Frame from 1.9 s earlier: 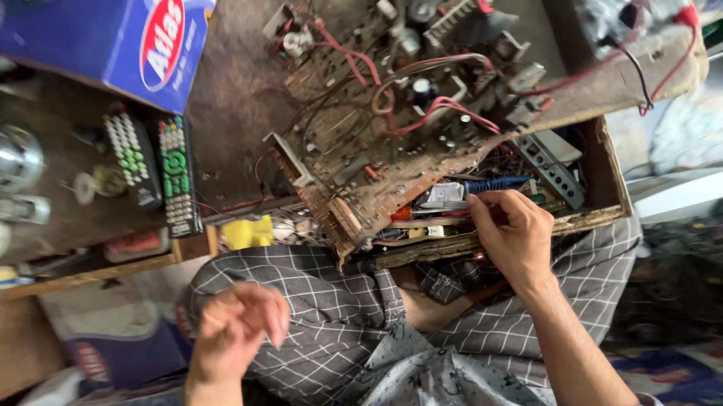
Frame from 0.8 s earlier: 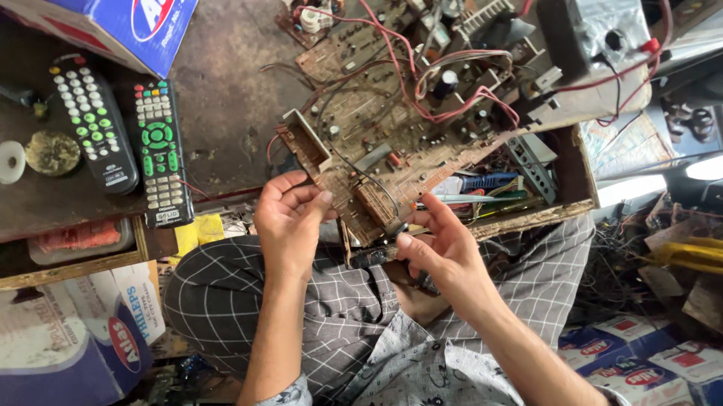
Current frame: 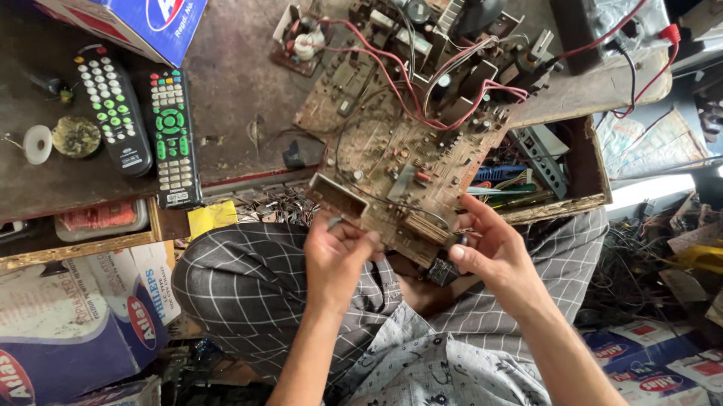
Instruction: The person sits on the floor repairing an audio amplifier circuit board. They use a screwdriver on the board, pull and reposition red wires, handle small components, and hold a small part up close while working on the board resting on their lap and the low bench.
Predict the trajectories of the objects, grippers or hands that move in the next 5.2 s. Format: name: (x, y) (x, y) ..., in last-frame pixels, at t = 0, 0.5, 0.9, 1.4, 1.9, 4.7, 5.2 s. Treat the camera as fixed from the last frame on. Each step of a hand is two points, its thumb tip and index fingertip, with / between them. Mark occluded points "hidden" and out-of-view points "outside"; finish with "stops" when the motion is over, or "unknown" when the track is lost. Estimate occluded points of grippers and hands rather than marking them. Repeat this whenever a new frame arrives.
large brown circuit board with red wires: (416, 126) (424, 127) (435, 119) (446, 123) (441, 117) (401, 118) (401, 118)
left hand: (375, 234)/(355, 205) (403, 262)/(387, 236) (320, 326)/(348, 277) (314, 311)/(358, 270) (303, 315)/(354, 267) unknown
right hand: (454, 252)/(460, 196) (484, 246)/(486, 190) (564, 200)/(561, 160) (581, 198)/(574, 163) (582, 204)/(573, 172) (544, 238)/(554, 237) (528, 218)/(541, 224)

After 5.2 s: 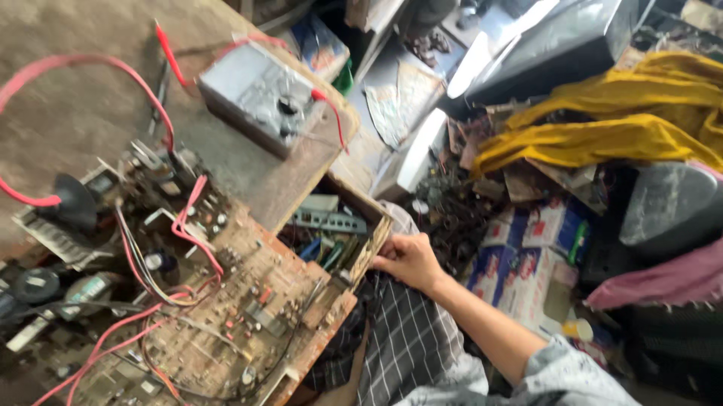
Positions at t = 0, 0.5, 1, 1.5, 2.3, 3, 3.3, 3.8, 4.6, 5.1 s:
large brown circuit board with red wires: (175, 299) (175, 299) (189, 287) (165, 308) (164, 309) (170, 307) (153, 308) (140, 310) stops
right hand: (365, 257)/(377, 252) (378, 234)/(379, 251) (340, 297)/(325, 261) (313, 403)/(297, 370) outside/(291, 377) (315, 403)/(296, 366) (237, 279)/(227, 257) (203, 270)/(192, 255) stops

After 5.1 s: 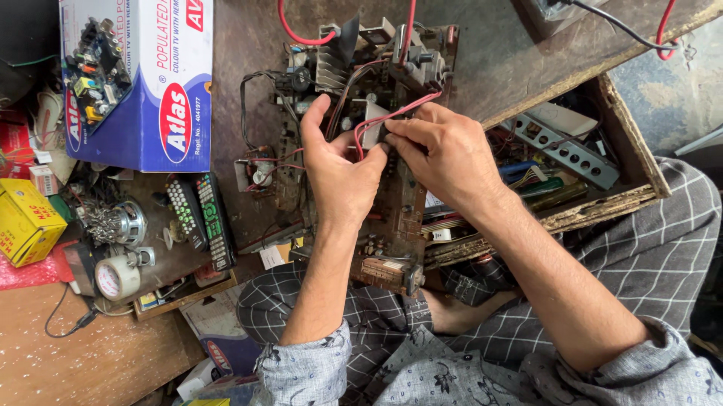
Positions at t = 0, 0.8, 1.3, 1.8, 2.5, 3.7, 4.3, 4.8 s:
small black electronic component: hidden hidden hidden hidden hidden hidden (386, 136) (387, 172)
left hand: (384, 143)/(328, 97) (365, 120)/(338, 94) (364, 121)/(342, 102) (362, 117)/(347, 102) (356, 130)/(358, 96) (355, 119)/(345, 101) (330, 117)/(315, 93) (375, 164)/(360, 135)
right hand: (395, 140)/(394, 122) (395, 138)/(393, 121) (393, 141)/(394, 123) (395, 143)/(399, 123) (391, 139)/(393, 122) (391, 147)/(383, 129) (390, 150)/(396, 128) (391, 185)/(395, 161)

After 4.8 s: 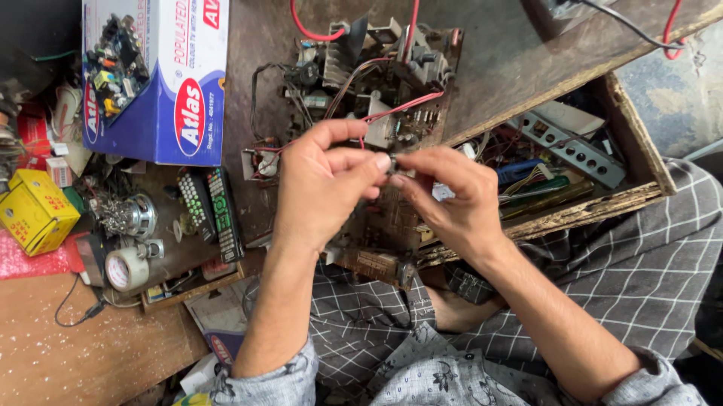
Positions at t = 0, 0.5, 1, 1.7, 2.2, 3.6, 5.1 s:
small black electronic component: (393, 166) (402, 177) (396, 179) (411, 182) (408, 183) (396, 190) (447, 225)
left hand: (381, 158)/(368, 130) (388, 176)/(383, 156) (395, 191)/(396, 162) (396, 178)/(399, 168) (400, 189)/(402, 175) (386, 179)/(384, 173) (375, 203)/(378, 194)
right hand: (397, 179)/(401, 155) (408, 188)/(410, 169) (408, 187)/(402, 178) (407, 192)/(404, 193) (410, 188)/(420, 188) (408, 194)/(406, 187) (451, 226)/(452, 226)

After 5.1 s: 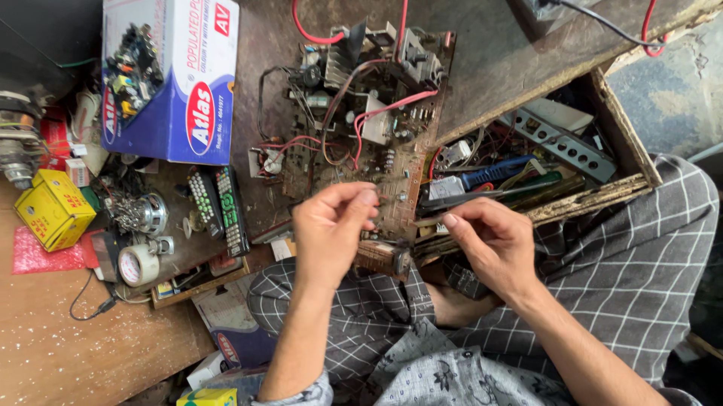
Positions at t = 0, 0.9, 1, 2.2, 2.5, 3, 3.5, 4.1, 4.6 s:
small black electronic component: (443, 218) (421, 190) (423, 187) (419, 193) (419, 194) (419, 194) (420, 168) (401, 123) (398, 123)
left hand: (374, 196)/(377, 187) (407, 192)/(417, 192) (405, 191)/(416, 190) (384, 142)/(352, 108) (383, 138)/(353, 114) (380, 135)/(354, 122) (387, 144)/(362, 114) (387, 143)/(366, 110) (391, 131)/(375, 115)
right hand: (447, 218)/(448, 218) (431, 198)/(432, 183) (433, 196)/(433, 181) (427, 203)/(428, 188) (425, 203)/(427, 188) (425, 203)/(427, 189) (428, 176)/(429, 161) (408, 128)/(411, 115) (403, 130)/(405, 115)

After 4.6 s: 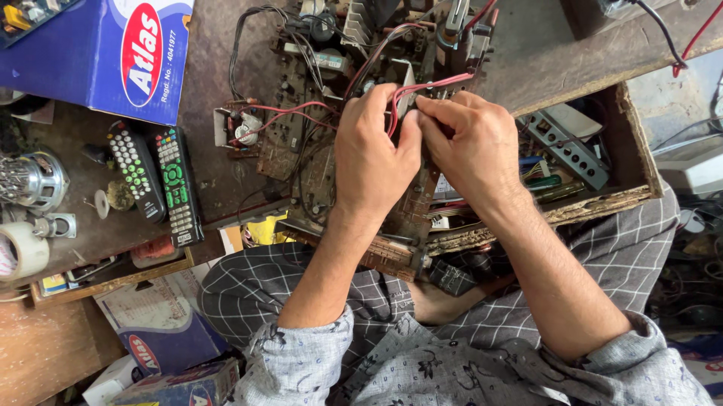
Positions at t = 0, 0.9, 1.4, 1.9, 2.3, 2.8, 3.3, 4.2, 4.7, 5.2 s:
left hand: (411, 114)/(396, 93) (396, 106)/(379, 108) (390, 107)/(372, 106) (387, 120)/(384, 108) (384, 113)/(382, 112) (390, 99)/(380, 94) (394, 101)/(381, 100) (395, 131)/(404, 90) (404, 128)/(409, 90) (411, 112)/(404, 89)
right hand: (420, 115)/(423, 98) (402, 214)/(403, 200) (390, 208)/(392, 183) (391, 204)/(395, 186) (390, 204)/(398, 188) (390, 208)/(400, 197) (442, 149)/(454, 143) (424, 103)/(443, 99) (430, 103)/(451, 101) (435, 125)/(453, 104)

